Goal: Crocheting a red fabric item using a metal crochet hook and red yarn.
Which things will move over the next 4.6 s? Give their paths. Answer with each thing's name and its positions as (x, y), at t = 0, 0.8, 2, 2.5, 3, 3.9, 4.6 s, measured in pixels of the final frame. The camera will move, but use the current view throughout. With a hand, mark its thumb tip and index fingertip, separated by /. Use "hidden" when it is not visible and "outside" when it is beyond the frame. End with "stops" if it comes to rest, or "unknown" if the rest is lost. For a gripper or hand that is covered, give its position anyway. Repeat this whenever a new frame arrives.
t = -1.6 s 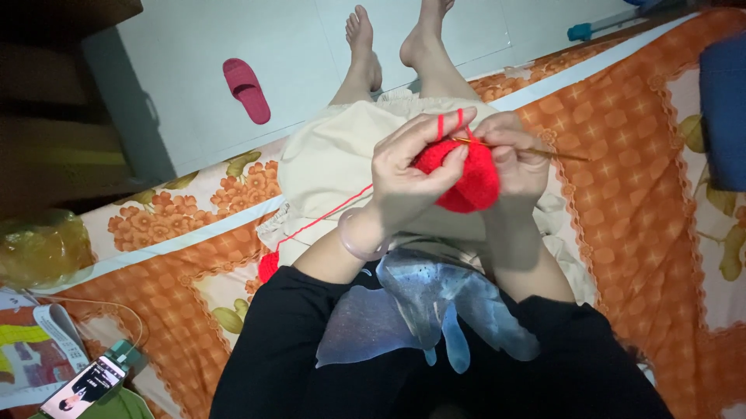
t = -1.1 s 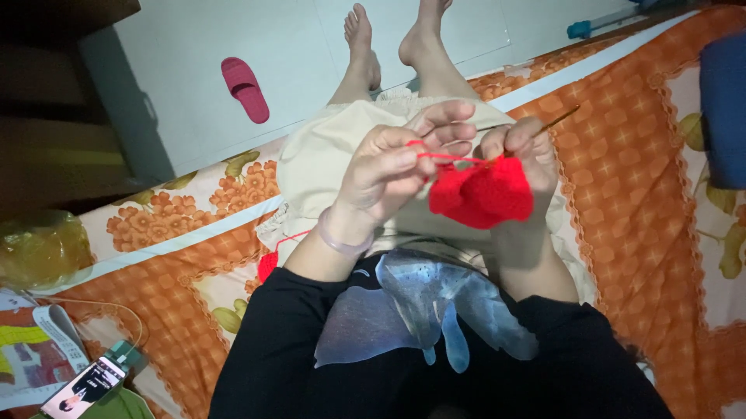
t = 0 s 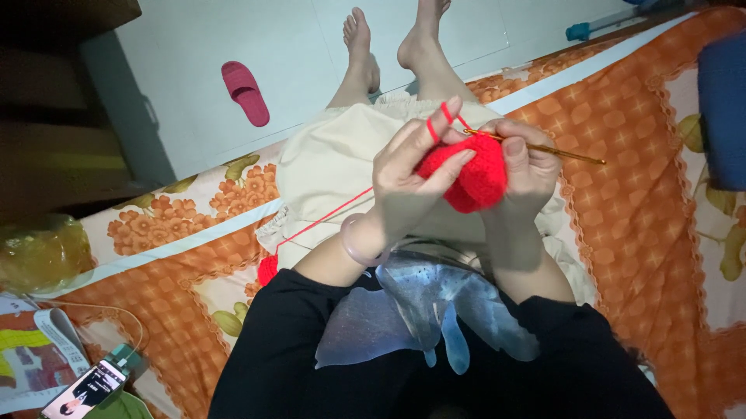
red crocheted piece: (470, 175) (455, 181) (452, 179) (470, 183) (468, 183) (453, 178) (449, 159)
gold metal crochet hook: (534, 147) (523, 161) (528, 143) (539, 135) (537, 134) (548, 134) (506, 190)
left hand: (472, 150)/(455, 105) (462, 157)/(442, 94) (467, 164)/(470, 113) (435, 164)/(449, 144) (422, 172)/(438, 144) (444, 147)/(442, 101) (452, 160)/(428, 112)
right hand: (514, 136)/(502, 130) (490, 158)/(482, 146) (513, 147)/(495, 153) (527, 131)/(507, 137) (513, 133)/(498, 142) (509, 133)/(495, 143) (467, 163)/(465, 149)

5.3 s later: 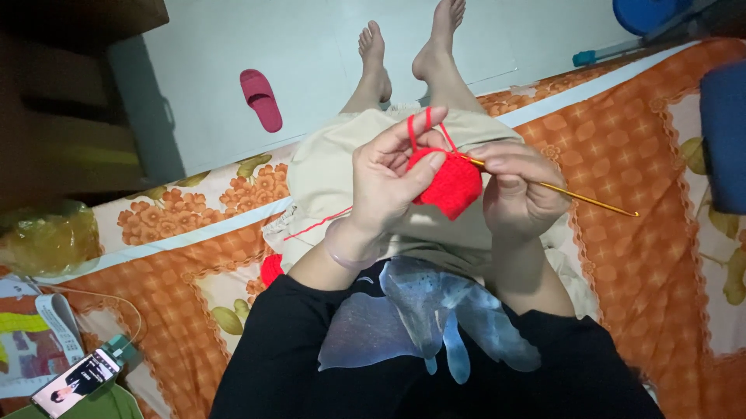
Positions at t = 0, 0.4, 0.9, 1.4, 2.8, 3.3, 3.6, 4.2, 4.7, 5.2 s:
red crocheted piece: (449, 183) (450, 199) (459, 188) (456, 183) (439, 198) (435, 202) (458, 182) (459, 189) (461, 191) (467, 191)
gold metal crochet hook: (548, 186) (519, 175) (527, 177) (497, 148) (537, 193) (544, 186) (508, 167) (525, 162) (535, 175) (539, 180)
left hand: (446, 157)/(434, 108) (450, 172)/(440, 134) (447, 168)/(447, 153) (445, 161)/(437, 132) (445, 177)/(448, 137) (443, 178)/(456, 138) (467, 172)/(455, 123) (464, 173)/(451, 129) (465, 173)/(458, 131) (470, 169)/(456, 114)
right hand: (507, 176)/(488, 166) (495, 172)/(477, 170) (490, 161)/(478, 154) (496, 147)/(478, 136) (492, 185)/(477, 181) (493, 180)/(479, 180) (505, 167)/(487, 162) (509, 160)/(490, 160) (505, 171)/(489, 165) (517, 174)/(501, 167)

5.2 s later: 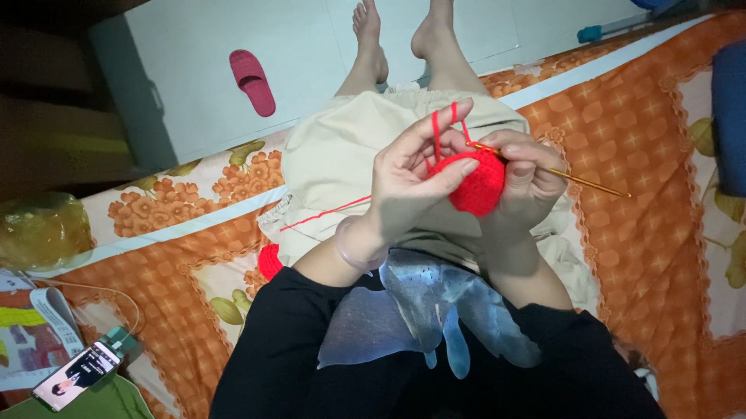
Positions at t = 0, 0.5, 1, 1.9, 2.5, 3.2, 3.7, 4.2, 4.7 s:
gold metal crochet hook: (550, 170) (550, 172) (552, 174) (541, 170) (543, 146) (547, 149) (544, 147) (553, 165) (548, 155)
left hand: (477, 160)/(462, 99) (469, 162)/(457, 108) (469, 156)/(452, 94) (471, 157)/(452, 93) (463, 160)/(458, 141) (480, 160)/(467, 108) (471, 162)/(454, 95) (463, 159)/(454, 95) (474, 178)/(463, 127)
right hand: (527, 164)/(508, 156) (522, 167)/(504, 154) (523, 169)/(502, 160) (524, 167)/(507, 159) (545, 141)/(519, 138) (539, 145)/(513, 142) (546, 145)/(522, 144) (536, 162)/(513, 160) (540, 154)/(521, 154)

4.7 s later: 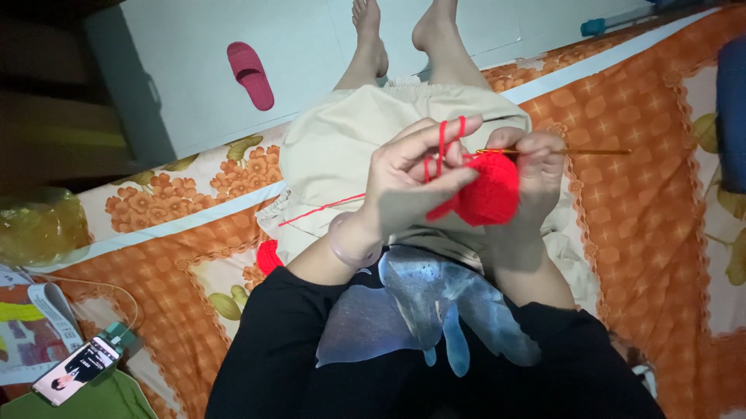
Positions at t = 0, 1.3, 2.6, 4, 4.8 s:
red crocheted piece: (484, 189) (467, 195) (438, 229) (435, 232) (447, 223)
gold metal crochet hook: (551, 151) (543, 155) (498, 202) (501, 203) (493, 186)
left hand: (476, 174)/(466, 123) (446, 165)/(442, 108) (425, 211)/(413, 165) (420, 218)/(409, 184) (425, 209)/(412, 170)
right hand: (544, 150)/(524, 150) (532, 155)/(509, 156) (487, 197)/(472, 196) (488, 200)/(473, 194) (491, 184)/(479, 169)

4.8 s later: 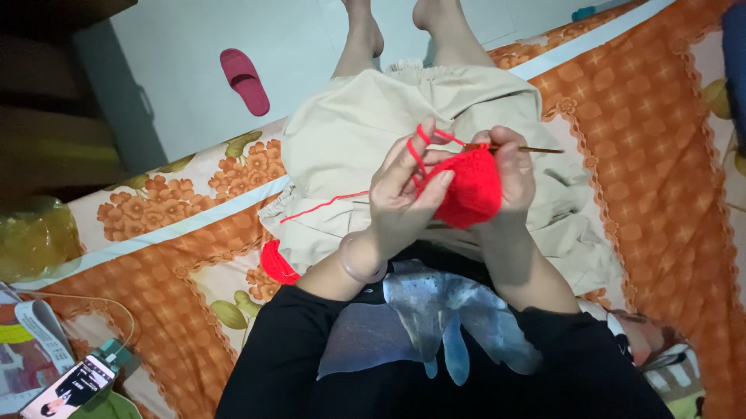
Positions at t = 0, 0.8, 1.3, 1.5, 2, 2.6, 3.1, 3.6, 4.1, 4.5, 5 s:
red crocheted piece: (469, 189) (463, 191) (460, 189) (458, 189) (456, 191) (451, 194) (442, 196) (445, 196) (458, 191) (447, 207) (451, 209)
gold metal crochet hook: (513, 149) (508, 146) (516, 164) (519, 166) (529, 177) (537, 183) (535, 193) (543, 167) (534, 154) (494, 154) (492, 154)
left hand: (446, 169)/(431, 123) (427, 160)/(423, 127) (458, 170)/(417, 98) (454, 169)/(420, 101) (456, 169)/(422, 98) (452, 171)/(421, 101) (450, 175)/(424, 104) (450, 177)/(437, 111) (434, 155)/(423, 102) (410, 134)/(410, 106) (430, 145)/(427, 118)
right hand: (511, 147)/(496, 133) (505, 146)/(494, 134) (497, 157)/(485, 150) (494, 160)/(482, 155) (491, 170)/(482, 163) (503, 177)/(490, 170) (489, 186)/(480, 182) (507, 174)/(489, 173) (512, 157)/(492, 162) (485, 165)/(468, 179) (462, 171)/(454, 180)

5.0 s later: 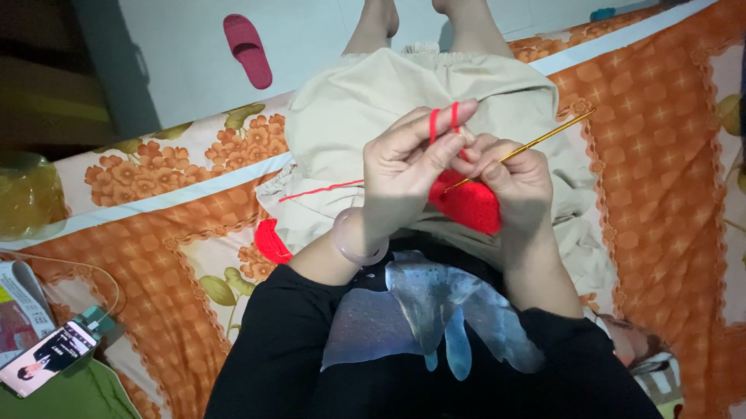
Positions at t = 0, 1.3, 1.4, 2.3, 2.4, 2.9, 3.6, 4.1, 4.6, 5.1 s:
red crocheted piece: (469, 204) (535, 203) (522, 198) (493, 191) (490, 187) (505, 181) (498, 177) (501, 171) (500, 166) (497, 173)
gold metal crochet hook: (519, 150) (579, 173) (553, 164) (551, 129) (548, 130) (565, 129) (600, 126) (594, 176) (549, 186) (549, 194)
left hand: (460, 135)/(461, 105) (550, 182)/(553, 160) (517, 167)/(510, 90) (447, 150)/(464, 136) (443, 147)/(452, 107) (497, 152)/(453, 65) (500, 146)/(470, 51) (488, 144)/(461, 66) (495, 143)/(423, 74) (502, 143)/(443, 63)
right hand: (485, 165)/(474, 173) (563, 169)/(546, 169) (553, 159)/(533, 161) (550, 135)/(528, 144) (546, 135)/(524, 145) (549, 130)/(524, 138) (564, 136)/(532, 142) (530, 155)/(516, 152) (517, 152)/(516, 137) (513, 167)/(515, 152)

